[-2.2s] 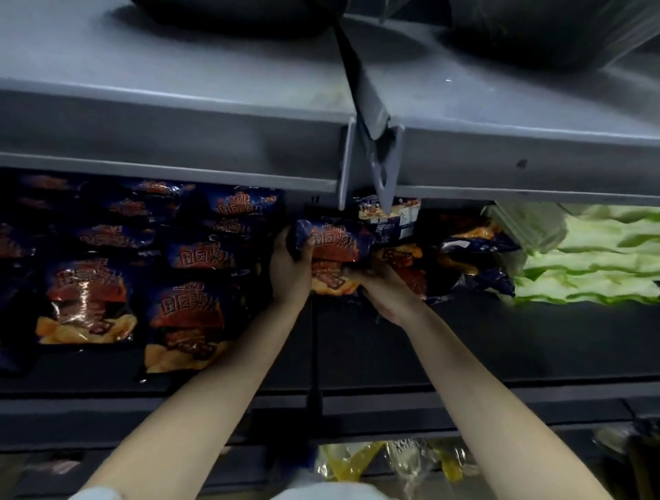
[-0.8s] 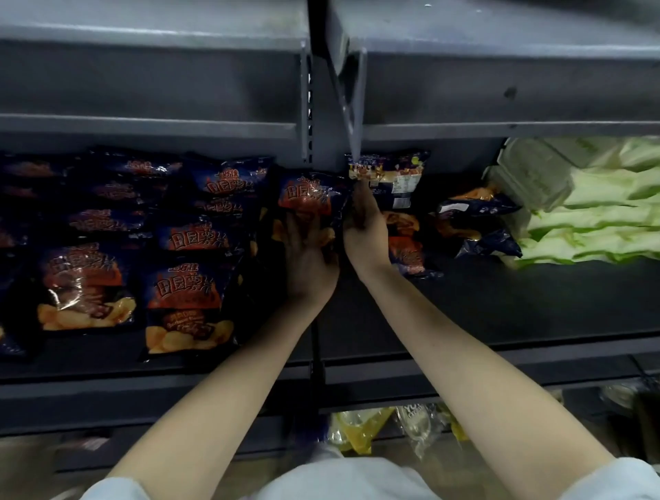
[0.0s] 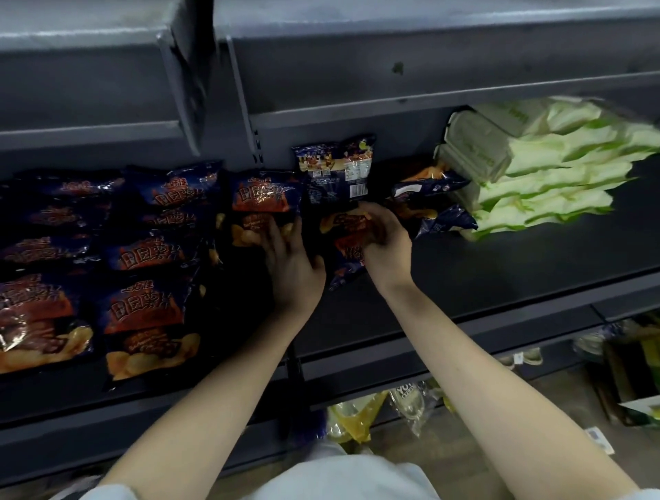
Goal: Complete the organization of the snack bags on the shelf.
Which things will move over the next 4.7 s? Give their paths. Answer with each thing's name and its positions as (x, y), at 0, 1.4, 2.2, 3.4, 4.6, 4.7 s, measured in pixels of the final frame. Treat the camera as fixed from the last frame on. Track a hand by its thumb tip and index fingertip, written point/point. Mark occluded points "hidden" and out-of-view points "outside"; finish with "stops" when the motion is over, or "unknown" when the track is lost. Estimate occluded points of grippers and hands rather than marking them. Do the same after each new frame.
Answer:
dark blue chip bag: (262, 206) (258, 186) stops
dark blue chip bag: (348, 242) (288, 244) (295, 240) (290, 228) (267, 228) (267, 230)
left hand: (313, 253)/(296, 215) (276, 243)/(248, 217) (301, 240)/(247, 184) (285, 275)/(260, 232) (275, 302)/(263, 261) (274, 299)/(263, 264)
right hand: (371, 244)/(360, 204) (298, 262)/(310, 221) (315, 224)/(284, 201) (305, 243)/(314, 215) (289, 251)/(312, 219) (291, 252)/(314, 219)

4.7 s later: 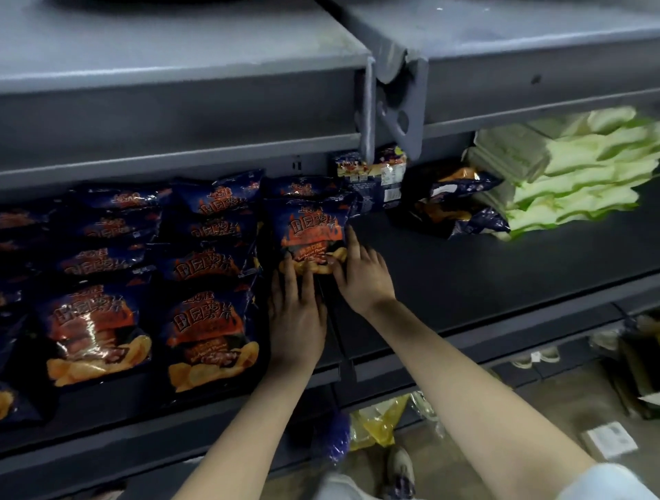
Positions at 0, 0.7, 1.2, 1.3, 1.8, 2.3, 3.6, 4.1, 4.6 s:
dark blue chip bag: (460, 182) (460, 182) (464, 186) (465, 188) (468, 189) (441, 253) (347, 234) (344, 277) (341, 271)
left hand: (318, 304)/(305, 269) (439, 244)/(433, 201) (467, 197)/(460, 165) (462, 201)/(457, 168) (456, 206)/(457, 168) (437, 277)/(455, 260) (353, 260)/(335, 238) (327, 276)/(329, 259) (330, 287)/(329, 224)
right hand: (332, 257)/(353, 224) (477, 241)/(490, 208) (487, 217)/(488, 170) (490, 218)/(487, 174) (514, 180)/(497, 163) (414, 212)/(396, 209) (362, 248)/(352, 241) (386, 270)/(407, 202) (336, 293)/(364, 240)

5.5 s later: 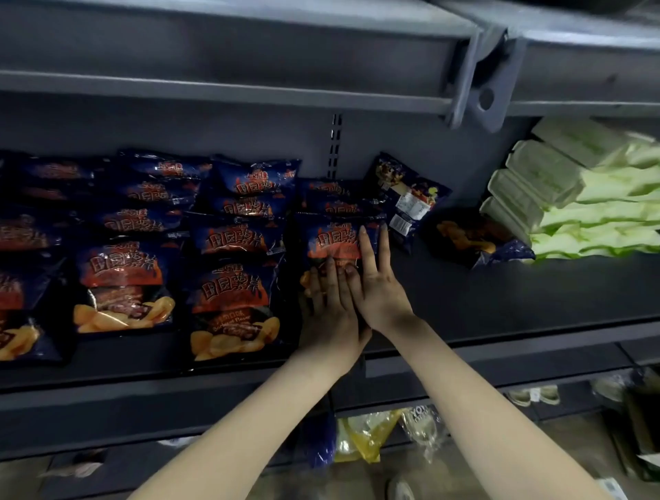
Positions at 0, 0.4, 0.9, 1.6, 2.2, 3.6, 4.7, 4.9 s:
dark blue chip bag: (334, 253) (333, 244) (336, 251) (335, 246) (336, 249) hidden (338, 229) (338, 229)
dark blue chip bag: (404, 198) (404, 198) (404, 198) (404, 198) (408, 196) (345, 246) (340, 283) (340, 282)
left hand: (373, 317)/(340, 262) (374, 307)/(340, 253) (373, 330)/(343, 270) (365, 302)/(341, 261) (366, 302)/(341, 266) (342, 249)/(320, 218) (353, 336)/(331, 274) (357, 341)/(330, 276)
right hand: (346, 264)/(364, 223) (344, 253)/(360, 214) (356, 268)/(372, 229) (369, 272)/(378, 227) (417, 223)/(462, 200) (391, 307)/(374, 286) (338, 275)/(364, 242) (338, 274)/(367, 245)

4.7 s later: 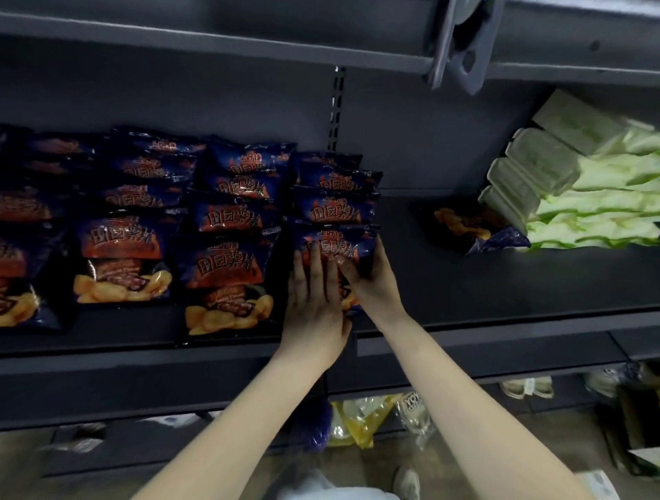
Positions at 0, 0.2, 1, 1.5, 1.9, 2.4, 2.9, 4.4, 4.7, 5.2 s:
dark blue chip bag: (478, 229) (478, 229) (494, 228) (489, 208) (444, 247) (314, 270) (47, 386) outside outside outside
left hand: (347, 317)/(326, 254) (350, 321)/(326, 257) (490, 260)/(465, 214) (471, 231)/(462, 231) (376, 239)/(387, 232) (303, 262)/(264, 258) (46, 371)/(40, 361) outside outside outside
right hand: (333, 255)/(359, 224) (332, 254)/(363, 227) (495, 247)/(500, 217) (505, 237)/(493, 216) (432, 216)/(411, 204) (300, 203)/(295, 199) (65, 300)/(89, 300) (35, 205)/(55, 173) outside outside/(4, 276)

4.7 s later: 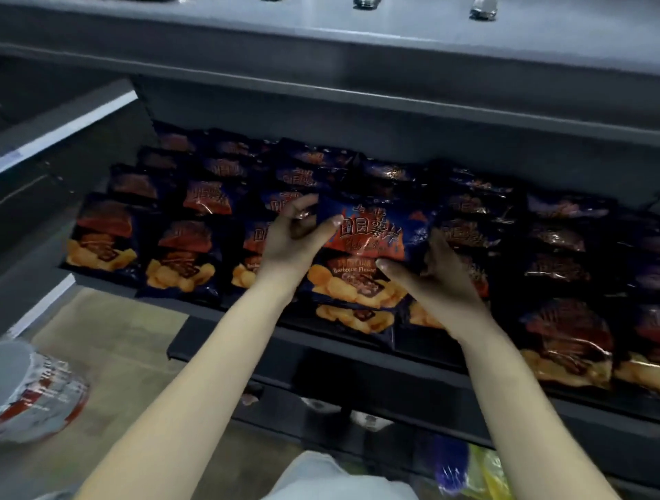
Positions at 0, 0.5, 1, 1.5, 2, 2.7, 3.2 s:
dark blue chip bag: (364, 250) (354, 313) (360, 307) (362, 289) (362, 285) (396, 295) (469, 310)
left hand: (337, 220)/(323, 200) (343, 321)/(321, 269) (345, 313)/(323, 260) (342, 292)/(318, 254) (346, 288)/(320, 252) (376, 305)/(357, 262) (434, 325)/(431, 282)
right hand: (374, 264)/(391, 224) (364, 317)/(385, 284) (372, 313)/(399, 280) (373, 299)/(397, 272) (373, 296)/(401, 278) (411, 307)/(449, 287) (481, 331)/(538, 307)

